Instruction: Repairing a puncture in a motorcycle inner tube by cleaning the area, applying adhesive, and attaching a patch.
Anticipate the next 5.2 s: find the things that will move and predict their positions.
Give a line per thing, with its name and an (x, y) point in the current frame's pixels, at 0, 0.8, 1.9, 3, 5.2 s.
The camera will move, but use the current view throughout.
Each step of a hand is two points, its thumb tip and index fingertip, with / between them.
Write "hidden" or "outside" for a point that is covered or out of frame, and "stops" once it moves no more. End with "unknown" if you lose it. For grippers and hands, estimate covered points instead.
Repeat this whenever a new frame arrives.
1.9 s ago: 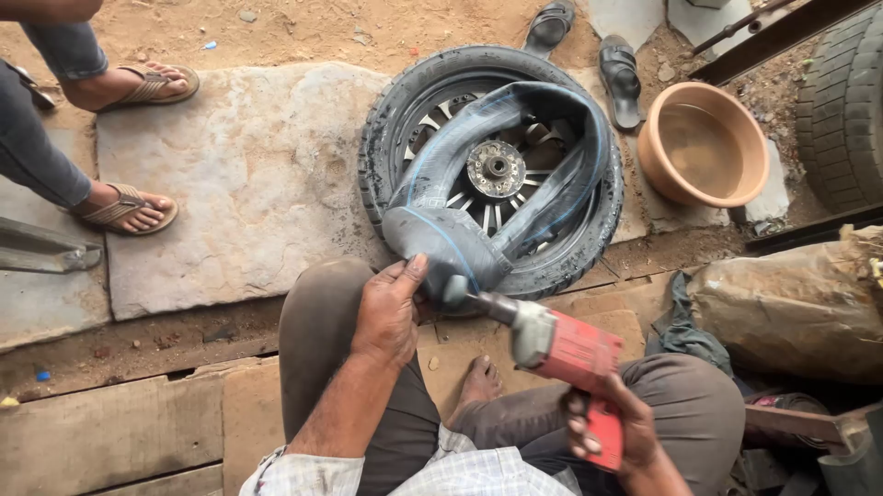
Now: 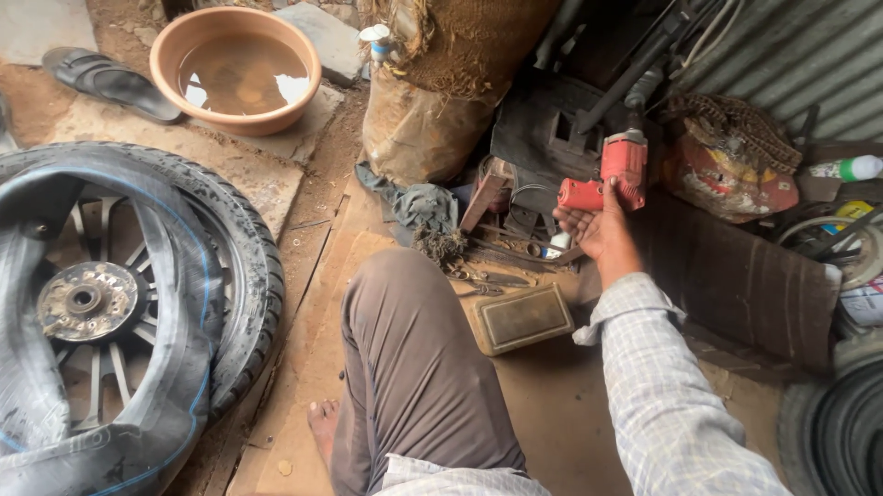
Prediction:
red power drill: (618, 172) (599, 191) stops
rectangular metal tin box: (523, 318) (517, 326) (531, 320) hidden (546, 316)
right hand: (618, 179)/(575, 193) (520, 359)/(509, 294) (548, 329)/(523, 347) (387, 210)/(378, 218) (569, 283)/(575, 270)

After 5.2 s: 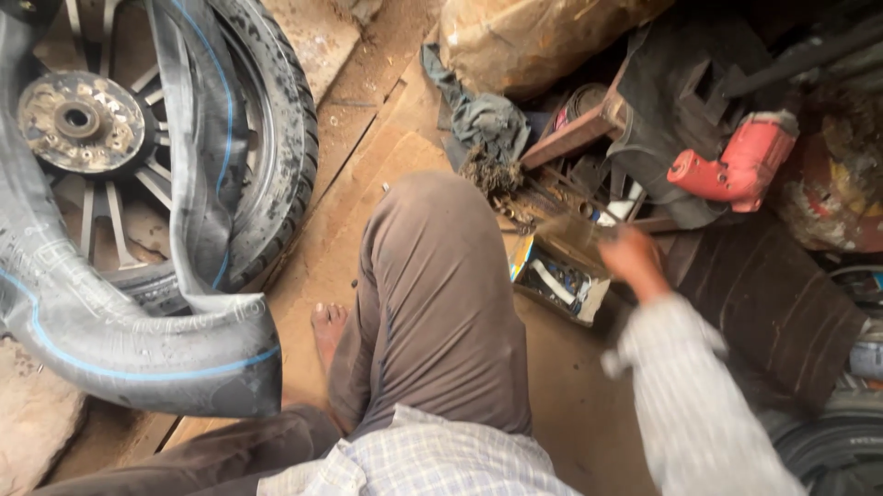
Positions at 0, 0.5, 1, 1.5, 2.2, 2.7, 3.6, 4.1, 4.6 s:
metal pliers: hidden hidden hidden hidden outside (55, 291) (198, 214) (178, 216) (157, 217)
small red and white adhesive tube: hidden hidden hidden hidden (162, 231) (92, 255) outside outside (54, 245)
right hand: (599, 245)/(609, 234) (540, 207)/(540, 213) (485, 161)/(493, 159) (445, 55)/(451, 56) (86, 190)/(101, 204) (88, 238)/(72, 206) (217, 242)/(213, 234) (138, 211)/(158, 234) (105, 238)/(98, 256)

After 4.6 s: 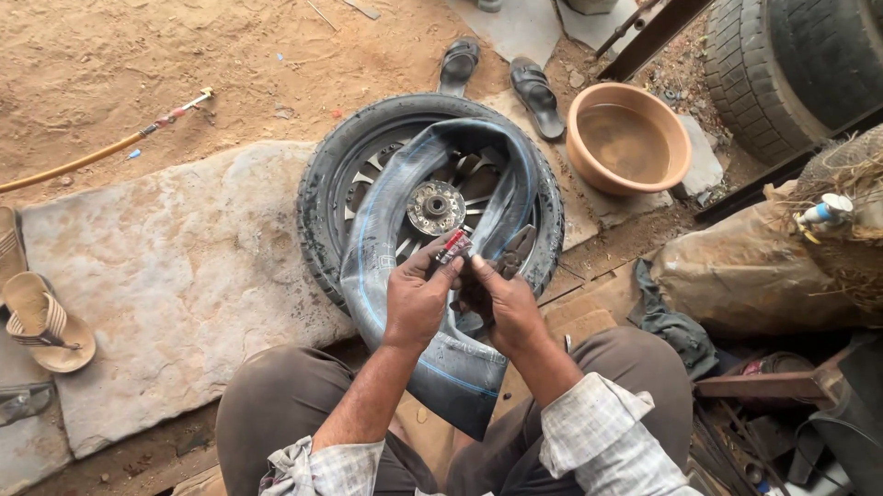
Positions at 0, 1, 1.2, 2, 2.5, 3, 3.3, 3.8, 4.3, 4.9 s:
metal pliers: (508, 265) (519, 258) (530, 257) (548, 248) (542, 249) (494, 272) (509, 277) (501, 259) (510, 267) (740, 272)
small red and white adhesive tube: (454, 248) (451, 245) (449, 247) (500, 241) (494, 244) (447, 270) (439, 270) (438, 275) (484, 272) (708, 257)
left hand: (459, 261)/(458, 236) (455, 258)/(462, 252) (454, 260)/(461, 258) (219, 323)/(191, 338) (223, 415)/(208, 427) (440, 285)/(442, 295) (434, 273)/(445, 280) (418, 274)/(442, 276) (467, 277)/(479, 283) (530, 272)/(522, 267)
right hand: (478, 259)/(460, 265) (475, 262)/(476, 259) (497, 262)/(499, 249) (512, 246)/(516, 250) (509, 247)/(514, 252) (470, 271)/(474, 282) (484, 283)/(479, 281) (482, 271)/(471, 262) (498, 281)/(497, 271) (706, 265)/(717, 267)

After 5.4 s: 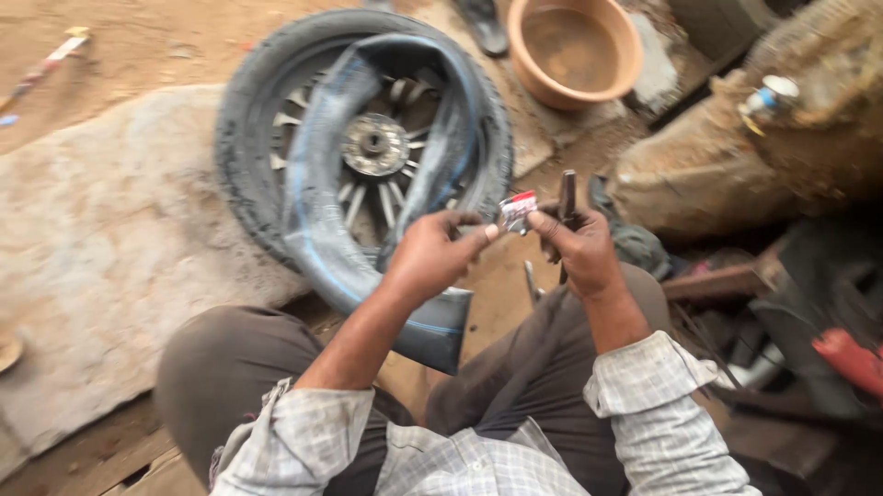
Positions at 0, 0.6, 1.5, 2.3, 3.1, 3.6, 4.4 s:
black inner tube with blue stripe: hidden hidden (331, 269) (277, 266) (249, 265) (247, 270) (255, 274)
metal pliers: (567, 215) (539, 216) (396, 216) (334, 207) (360, 282) (344, 299) (347, 283)
small red and white adhesive tube: (517, 212) (399, 226) (302, 314) (229, 287) (266, 291) (287, 290) (304, 267)
left hand: (493, 233)/(482, 226) (398, 232)/(405, 236) (285, 325)/(307, 299) (216, 305)/(232, 282) (261, 313)/(254, 302) (270, 313)/(273, 299) (265, 309)/(270, 286)
right hand: (535, 218)/(534, 212) (516, 220)/(502, 212) (374, 242)/(370, 235) (320, 232)/(321, 226) (374, 308)/(376, 296) (362, 325)/(363, 305) (350, 298)/(359, 274)

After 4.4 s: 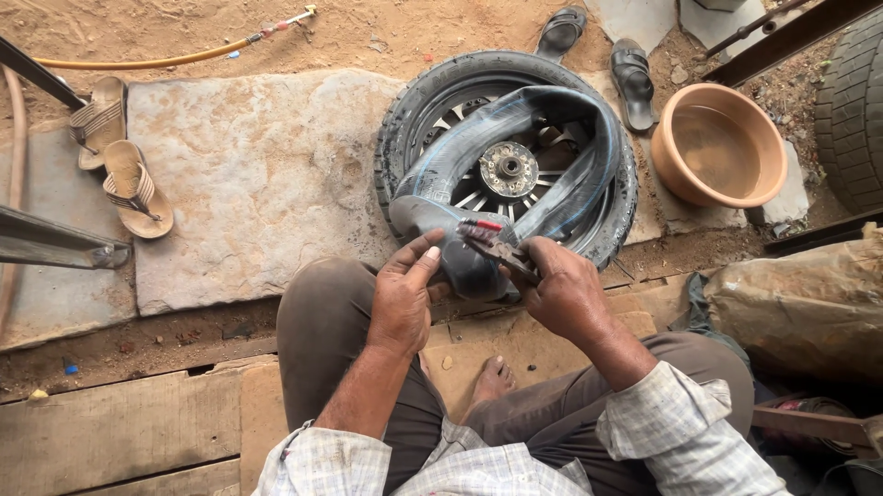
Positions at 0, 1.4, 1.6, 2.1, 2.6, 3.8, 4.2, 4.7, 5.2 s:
small red and white adhesive tube: (479, 230) (460, 234) (454, 232) (457, 234) (462, 234) (469, 225) stops
right hand: (505, 270)/(521, 253) (505, 276)/(516, 264) (517, 272)/(526, 261) (514, 283)/(520, 268) (514, 289)/(519, 275) (503, 275)/(517, 268) (504, 274)/(518, 266) (504, 272)/(529, 274) (513, 273)/(531, 275)

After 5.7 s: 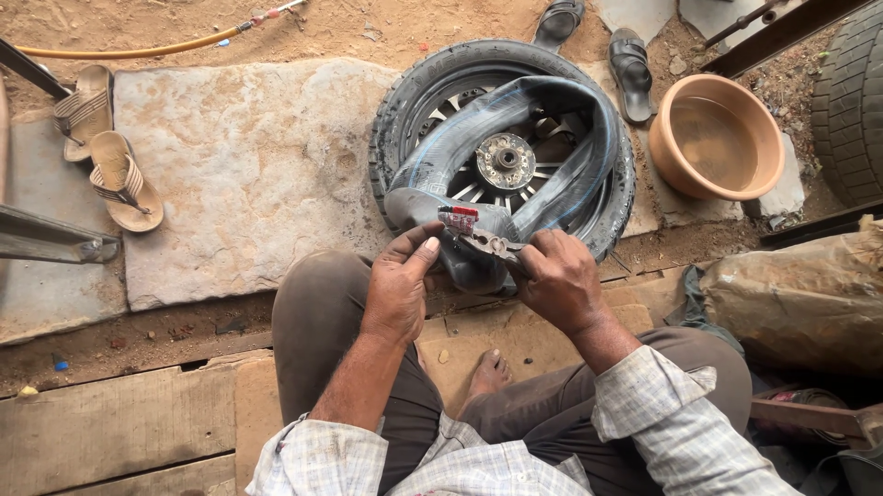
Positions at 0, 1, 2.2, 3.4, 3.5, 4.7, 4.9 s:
black inner tube with blue stripe: (428, 207) (440, 218) (442, 227) (463, 251) stops
metal pliers: (499, 248) (515, 253) (528, 256) (541, 267) (548, 268) (576, 300) (579, 303)
small red and white adhesive tube: (458, 218) (485, 219) (507, 208) (498, 211) (492, 206) (649, 306) (658, 318)
left hand: (432, 240)/(441, 227) (432, 241)/(441, 225) (441, 251)/(422, 220) (497, 216)/(492, 222) (488, 211)/(488, 221) (639, 307)/(630, 296) (650, 320)/(634, 309)
right hand: (508, 263)/(528, 264) (520, 269)/(543, 274) (521, 275)/(526, 280) (536, 288)/(541, 285) (539, 287)/(541, 284) (555, 322)/(561, 314) (542, 322)/(542, 318)

